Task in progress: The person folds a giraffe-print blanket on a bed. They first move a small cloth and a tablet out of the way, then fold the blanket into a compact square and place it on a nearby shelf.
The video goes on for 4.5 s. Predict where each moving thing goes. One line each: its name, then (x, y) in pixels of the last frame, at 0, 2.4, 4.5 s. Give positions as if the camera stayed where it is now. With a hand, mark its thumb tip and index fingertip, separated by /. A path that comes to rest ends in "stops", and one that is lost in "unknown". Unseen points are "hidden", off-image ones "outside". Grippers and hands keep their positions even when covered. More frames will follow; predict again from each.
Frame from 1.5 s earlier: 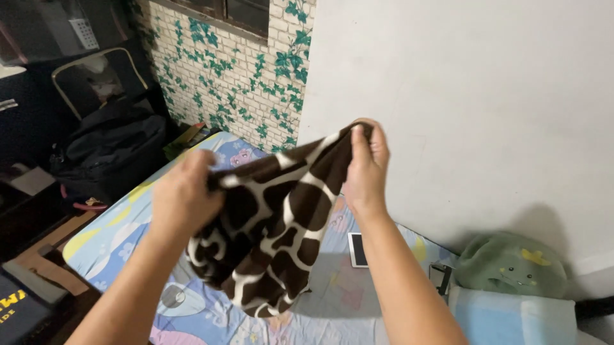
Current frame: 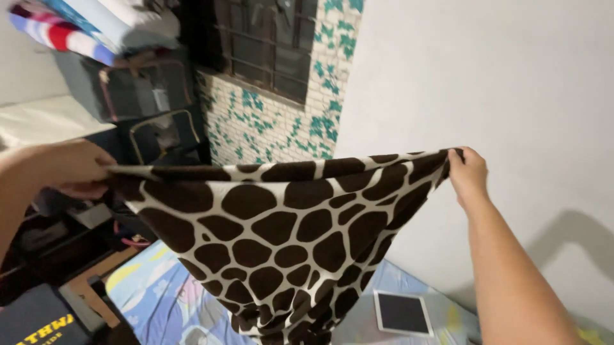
brown and white giraffe-print blanket: (283, 249) (274, 137) (279, 326)
left hand: (98, 179)/(111, 189) outside unknown
right hand: (452, 151)/(447, 155) (470, 24)/(471, 17) outside

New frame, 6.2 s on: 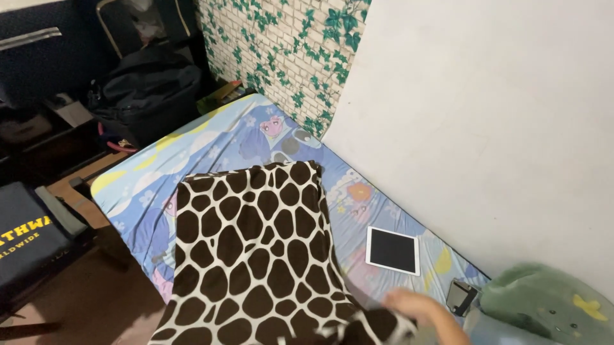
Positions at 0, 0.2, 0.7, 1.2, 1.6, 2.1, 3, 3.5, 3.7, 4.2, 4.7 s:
brown and white giraffe-print blanket: (257, 259) (252, 245) (246, 199) (244, 202) (242, 212) (245, 213) (292, 217) stops
right hand: (383, 298)/(382, 304) (372, 230)/(373, 238) (337, 153)/(338, 160) (314, 151)/(317, 151) (258, 200)/(258, 190) (242, 215)/(244, 206) (324, 289)/(319, 291) (325, 287)/(319, 290) stops

